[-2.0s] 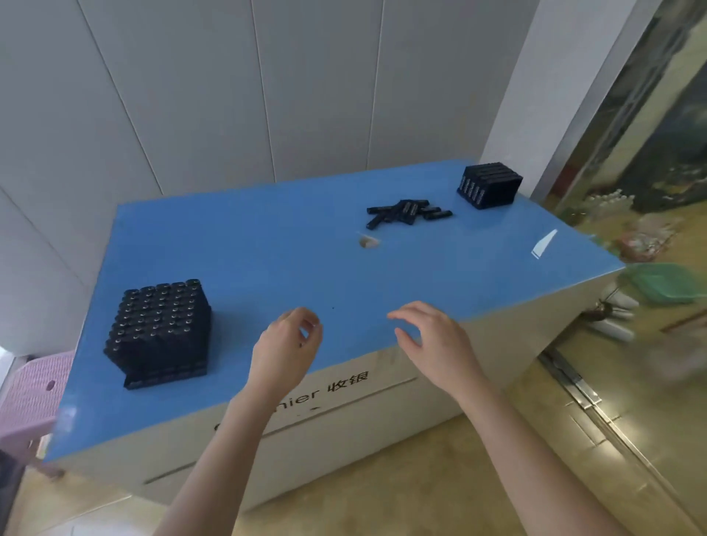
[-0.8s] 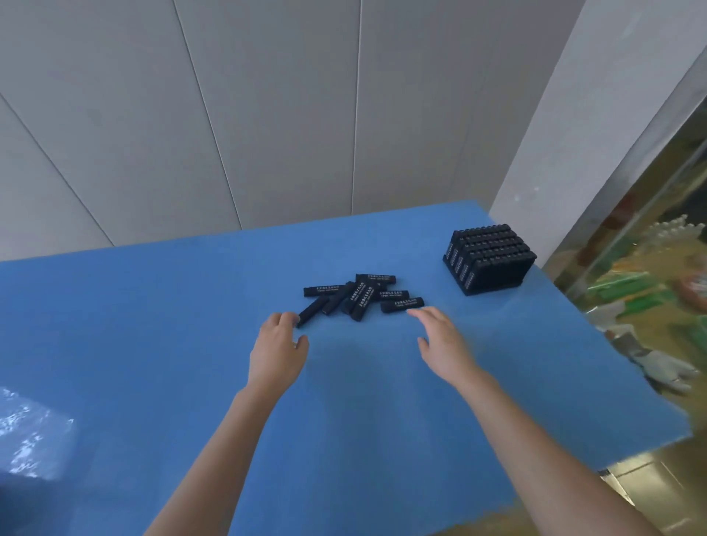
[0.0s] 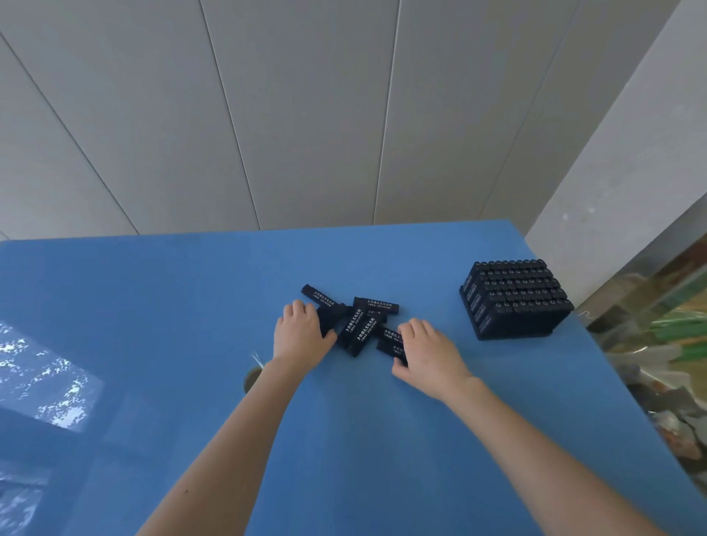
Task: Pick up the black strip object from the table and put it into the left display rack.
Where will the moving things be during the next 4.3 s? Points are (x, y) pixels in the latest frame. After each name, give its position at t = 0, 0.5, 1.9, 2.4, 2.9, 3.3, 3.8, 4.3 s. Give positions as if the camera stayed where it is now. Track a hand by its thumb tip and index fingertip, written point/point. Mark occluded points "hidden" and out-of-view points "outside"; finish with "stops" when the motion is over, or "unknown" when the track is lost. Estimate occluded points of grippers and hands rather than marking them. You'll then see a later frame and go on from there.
black lighter with white lettering: (392, 349) (419, 353) outside outside outside outside outside outside
black lighter with white lettering: (390, 335) (407, 340) outside outside outside outside outside outside
black lighter with white lettering: (323, 322) (314, 326) hidden outside outside outside outside outside
black lighter with white lettering: (335, 314) (324, 325) hidden outside outside outside outside outside
left hand: (332, 323)/(311, 316) (310, 334)/(306, 333) outside outside outside outside outside outside
right hand: (394, 351)/(401, 332) (407, 349)/(417, 355) outside outside outside outside outside outside

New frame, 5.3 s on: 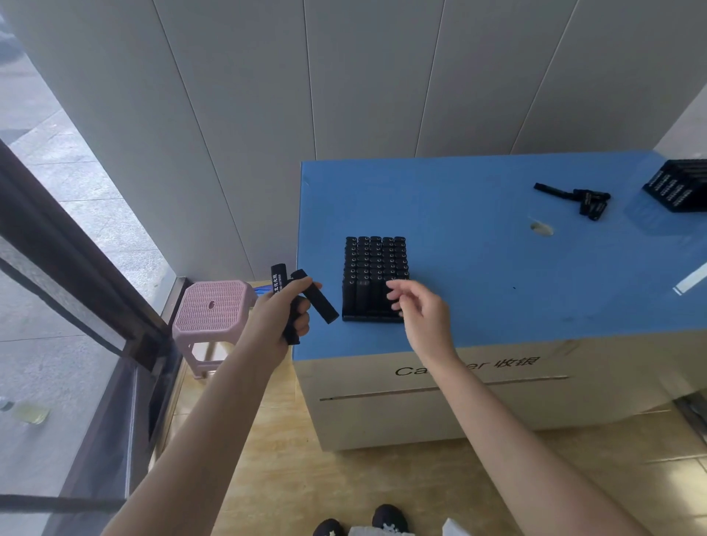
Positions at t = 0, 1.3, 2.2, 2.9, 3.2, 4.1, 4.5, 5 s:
black lighter with white lettering: (362, 295) (362, 294) (362, 296) (374, 282) (372, 297) (364, 314) (370, 308) (368, 290)
black lighter with white lettering: (316, 297) (313, 310) (314, 317) (330, 326) (340, 322) (349, 323) (328, 321) (317, 315)
black lighter with white lettering: (291, 327) (286, 338) (286, 344) (305, 349) (311, 347) hidden hidden hidden
black lighter with white lettering: (279, 282) (278, 292) (283, 298) (304, 306) (308, 301) (330, 306) (308, 305) (296, 298)
left hand: (310, 278)/(322, 287) (311, 290)/(320, 299) (314, 297)/(321, 306) (334, 307)/(338, 317) (342, 303)/(348, 310) (357, 307)/(351, 325) (337, 306)/(328, 322) (326, 298)/(316, 315)
right hand: (405, 293)/(385, 284) (362, 289)/(359, 281) (361, 285)/(359, 277) (383, 267)/(388, 267) (393, 298)/(382, 293) (376, 291)/(360, 311) (368, 297)/(370, 285) (371, 276)/(366, 269)

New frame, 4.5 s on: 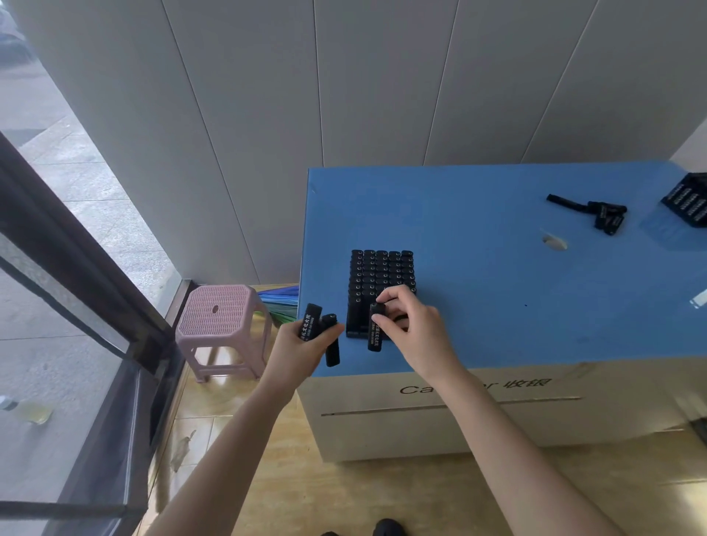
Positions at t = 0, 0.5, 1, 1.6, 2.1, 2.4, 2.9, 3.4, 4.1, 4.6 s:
black lighter with white lettering: (376, 327) (374, 308) (373, 310) stops
black lighter with white lettering: (331, 340) (320, 333) (321, 335) (320, 332) (349, 349) (389, 313) stops
black lighter with white lettering: hidden hidden hidden (291, 363) (314, 371) (306, 365) (313, 352) (326, 345) (369, 324) (399, 314)
black lighter with white lettering: (310, 323) (298, 316) (298, 317) (291, 315) (327, 325) (308, 318) (303, 326) (307, 326) (330, 327) (322, 340)
left hand: (341, 325)/(330, 342) (329, 315)/(319, 334) (330, 317)/(322, 331) (327, 315)/(317, 330) (358, 337)/(350, 346) (335, 332)/(332, 337) (331, 338)/(339, 338) (337, 324)/(346, 334) (354, 317)/(358, 331) (328, 321)/(331, 328)
right hand: (374, 315)/(376, 303) (377, 294)/(372, 285) (373, 301)/(380, 295) (368, 301)/(369, 301) (350, 327)/(344, 317) (395, 302)/(393, 292) (383, 306)/(381, 296) (383, 303)/(379, 298) (387, 331)/(387, 320) (402, 308)/(402, 296)

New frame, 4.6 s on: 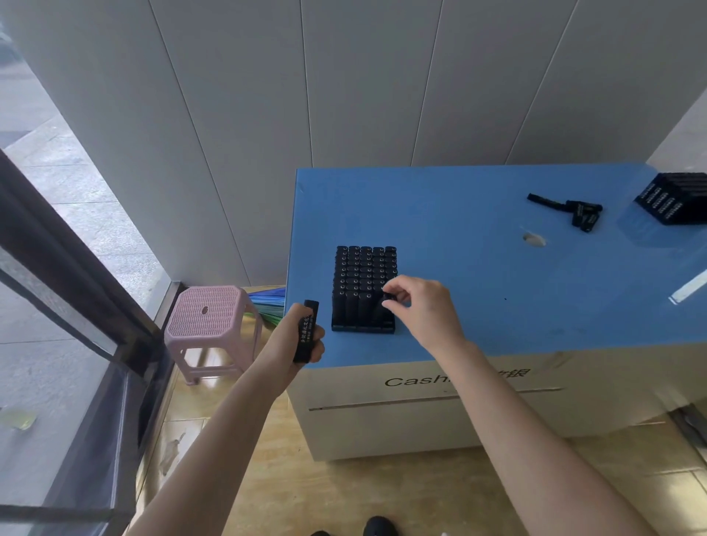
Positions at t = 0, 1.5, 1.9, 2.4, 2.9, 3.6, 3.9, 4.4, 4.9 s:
black lighter with white lettering: (306, 332) (396, 304) (389, 308) (391, 309) hidden hidden hidden hidden hidden
black lighter with white lettering: hidden hidden hidden hidden hidden (597, 220) (597, 220) (589, 212) (633, 229)
black lighter with white lettering: hidden hidden hidden hidden hidden (587, 212) (587, 212) (588, 208) (628, 214)
left hand: (313, 313)/(315, 320) (319, 308)/(309, 317) (318, 307)/(306, 316) (361, 312)/(353, 319) (525, 305)/(514, 308) (598, 251)/(586, 255) (573, 221)/(564, 227) (558, 206)/(541, 205) (548, 198)/(531, 197)
right hand: (384, 300)/(384, 289) (404, 302)/(403, 293) (395, 306)/(390, 297) (427, 307)/(417, 301) (589, 322)/(576, 315) (648, 257)/(642, 260) (605, 218)/(610, 234) (588, 215)/(600, 212) (632, 227)/(631, 229)

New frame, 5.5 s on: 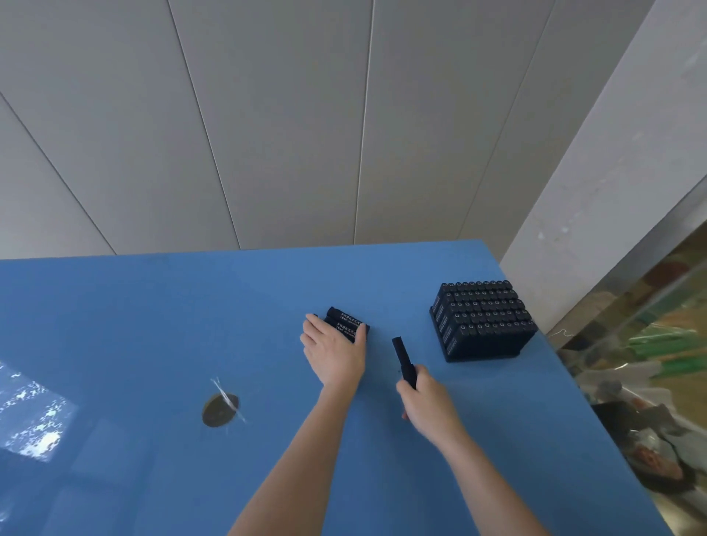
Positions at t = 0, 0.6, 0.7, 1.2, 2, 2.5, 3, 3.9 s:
black lighter with white lettering: (410, 378) (425, 376) (421, 377) (292, 449) hidden outside outside outside
black lighter with white lettering: (402, 355) (418, 352) (416, 351) (295, 395) hidden hidden outside outside
black lighter with white lettering: (318, 314) (351, 321) (350, 324) (171, 397) hidden hidden outside outside
black lighter with white lettering: (349, 319) (291, 353) (278, 361) (196, 408) hidden hidden outside outside
black lighter with white lettering: (342, 328) (284, 375) (271, 386) (186, 454) hidden hidden outside outside
left hand: (360, 323)/(306, 315) (337, 339)/(330, 325) (334, 345)/(331, 330) (212, 404)/(204, 410) unknown
right hand: (399, 379)/(399, 381) (415, 377)/(414, 379) (410, 380)/(411, 385) (273, 432)/(277, 433) unknown

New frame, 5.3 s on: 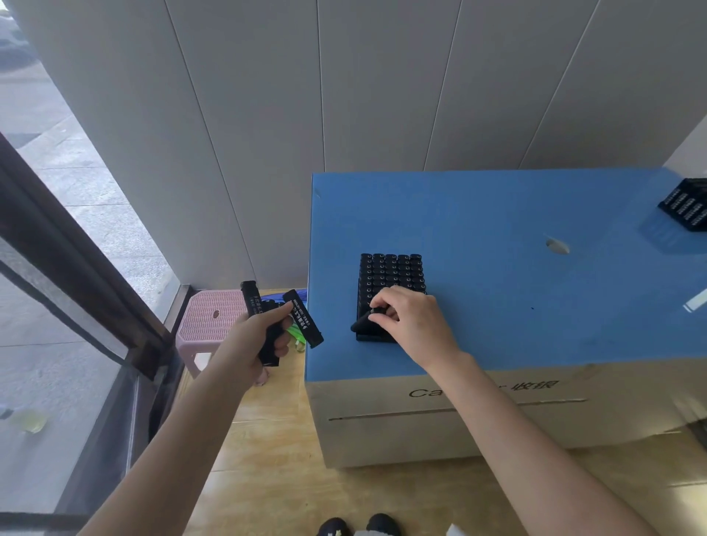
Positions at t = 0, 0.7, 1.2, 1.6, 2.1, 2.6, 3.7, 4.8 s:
black lighter with white lettering: (304, 318) (320, 319) (380, 320) stops
black lighter with white lettering: (252, 300) (268, 299) (305, 304) (299, 304) (295, 298) (323, 293) (303, 286) (317, 284)
black lighter with white lettering: (270, 338) (286, 340) (315, 346) (312, 343) (316, 336) (350, 332) (396, 317) (394, 322)
black lighter with white lettering: (265, 346) (280, 347) (309, 350) (305, 348) (308, 340) (335, 334) (314, 326) (341, 324)
left hand: (293, 308)/(290, 315) (309, 308)/(304, 313) (337, 314)/(343, 323) (331, 319)/(337, 324) (327, 309)/(337, 315) (352, 303)/(362, 310) (335, 294)/(336, 311) (345, 290)/(360, 303)
right hand: (371, 313)/(373, 306) (367, 312)/(353, 294) (383, 320)/(385, 304) (384, 319)/(387, 311) (373, 311)/(371, 299) (355, 310)/(336, 320) (397, 307)/(401, 295) (386, 315)/(378, 304)

